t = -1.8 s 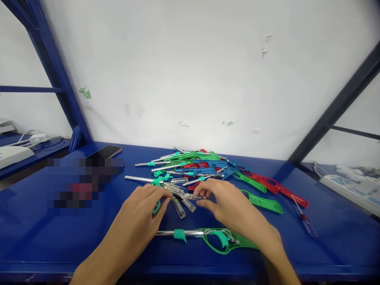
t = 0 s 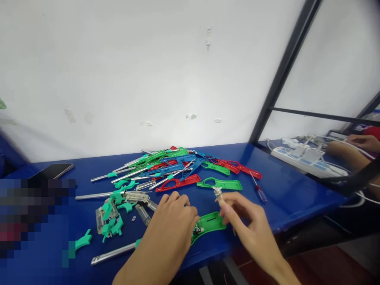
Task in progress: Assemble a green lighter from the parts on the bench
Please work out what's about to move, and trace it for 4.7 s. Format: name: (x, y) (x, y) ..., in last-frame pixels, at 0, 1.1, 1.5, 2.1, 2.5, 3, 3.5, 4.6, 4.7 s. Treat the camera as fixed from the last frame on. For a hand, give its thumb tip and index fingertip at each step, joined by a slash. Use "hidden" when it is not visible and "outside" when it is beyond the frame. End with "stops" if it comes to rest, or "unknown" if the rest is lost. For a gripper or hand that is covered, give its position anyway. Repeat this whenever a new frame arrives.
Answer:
clear gas cartridge: (221, 201) (216, 202) (216, 204) (213, 216) stops
left hand: (192, 214)/(194, 223) (187, 216)/(195, 223) (190, 213)/(199, 216) (190, 219)/(201, 220) (190, 220)/(201, 221) (189, 221)/(200, 221) (187, 222)/(200, 223) (191, 221)/(200, 223) (191, 221)/(199, 223)
right hand: (220, 202)/(216, 205) (214, 202)/(212, 206) (215, 204)/(210, 212) (213, 210)/(212, 225) (213, 209)/(211, 224) (213, 211)/(212, 225) (212, 214)/(206, 220) (211, 214)/(203, 218) (210, 214)/(203, 218)

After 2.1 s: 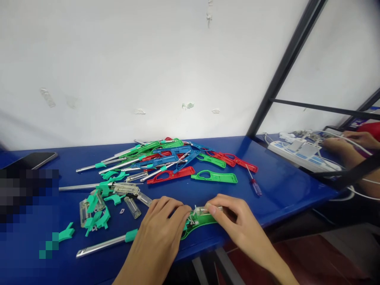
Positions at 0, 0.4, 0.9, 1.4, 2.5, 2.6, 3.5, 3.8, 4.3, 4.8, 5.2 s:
left hand: (181, 213)/(193, 214) (182, 214)/(193, 215) (181, 214)/(192, 214) (178, 215)/(192, 216) (182, 215)/(192, 216) (183, 215)/(192, 217) (182, 214)/(189, 216) (182, 215)/(190, 217) (180, 217)/(191, 216) (182, 220)/(189, 206) (179, 233)/(187, 219)
right hand: (206, 203)/(205, 218) (206, 202)/(204, 217) (206, 205)/(205, 218) (205, 207)/(199, 213) (204, 208)/(196, 211) (203, 208)/(195, 211) (204, 207)/(196, 210) (205, 207)/(197, 209) (203, 209)/(196, 213) (208, 202)/(206, 217) (208, 201)/(208, 212)

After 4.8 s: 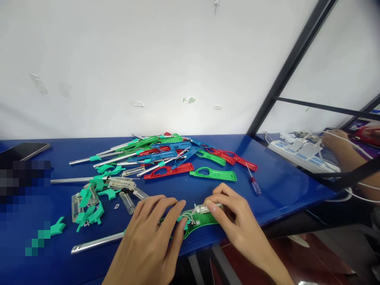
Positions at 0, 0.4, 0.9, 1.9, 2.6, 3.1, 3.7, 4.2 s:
left hand: (179, 217)/(187, 203) (176, 230)/(184, 215) (177, 231)/(184, 214) (175, 233)/(184, 216) (173, 236)/(185, 226) (171, 235)/(182, 230) (173, 234)/(184, 215) (174, 233)/(185, 212)
right hand: (206, 199)/(203, 214) (207, 198)/(206, 209) (205, 197)/(204, 209) (203, 199)/(200, 205) (200, 204)/(197, 209) (201, 206)/(198, 211) (205, 204)/(207, 212) (202, 207)/(206, 211)

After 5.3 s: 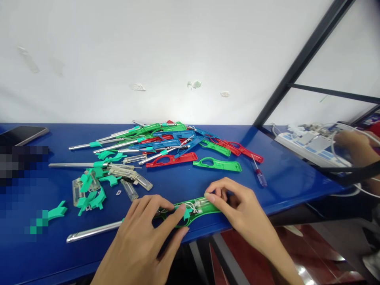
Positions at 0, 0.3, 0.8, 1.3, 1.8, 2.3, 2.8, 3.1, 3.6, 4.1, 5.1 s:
green lighter cover half: (218, 165) (218, 165) (218, 165) (218, 165) (218, 165) (218, 165) (218, 165) (218, 165) (218, 165) (219, 175) (235, 175)
left hand: (175, 221)/(186, 210) (175, 227)/(188, 213) (175, 222)/(183, 198) (167, 218)/(178, 208) (167, 216)/(178, 209) (167, 221)/(177, 202) (176, 246)/(177, 194) (137, 227)/(115, 171) (72, 191)/(85, 179) (67, 191)/(77, 182) (100, 214)/(116, 196)
right hand: (206, 192)/(206, 197) (206, 193)/(203, 197) (214, 196)/(213, 190) (184, 228)/(176, 210) (184, 225)/(174, 212) (244, 171)/(239, 186) (241, 174)/(240, 174) (237, 175)/(238, 173) (227, 177)/(225, 173) (220, 180)/(213, 175) (247, 175)/(237, 171)

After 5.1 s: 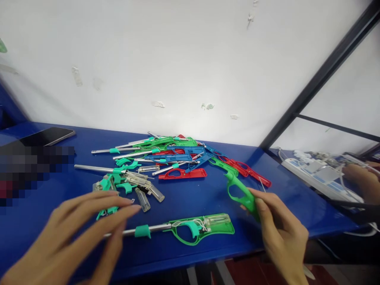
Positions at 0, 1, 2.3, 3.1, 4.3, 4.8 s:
green lighter cover half: (245, 197) (211, 223) (206, 223) (204, 222) (203, 227) (202, 226)
left hand: (121, 220)/(138, 204) (171, 214)/(177, 210) (155, 227)/(167, 225) (153, 223)/(165, 231) (157, 221)/(164, 230) (159, 221)/(165, 225)
right hand: (259, 200)/(249, 193) (212, 236)/(209, 212) (215, 226)/(209, 212) (212, 228)/(205, 211) (212, 231)/(206, 214) (210, 234)/(204, 217)

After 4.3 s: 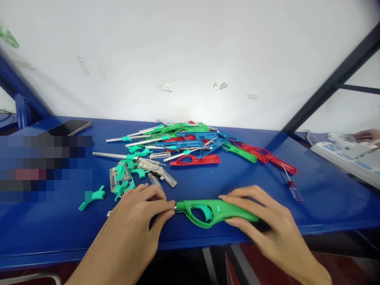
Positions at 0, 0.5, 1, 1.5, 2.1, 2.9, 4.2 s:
green lighter body with metal tube: (190, 211) (190, 209) (190, 209) (190, 210) (191, 209) (191, 210) (189, 220)
left hand: (170, 203)/(177, 211) (171, 204)/(177, 207) (178, 207)/(184, 197) (180, 204)/(187, 206) (182, 205)/(191, 206) (166, 209)/(189, 207) (178, 222)/(189, 207)
right hand: (227, 215)/(219, 198) (224, 218)/(218, 201) (226, 214)/(218, 198) (225, 216)/(218, 202) (226, 215)/(219, 202) (223, 216)/(218, 204) (217, 224)/(215, 215)

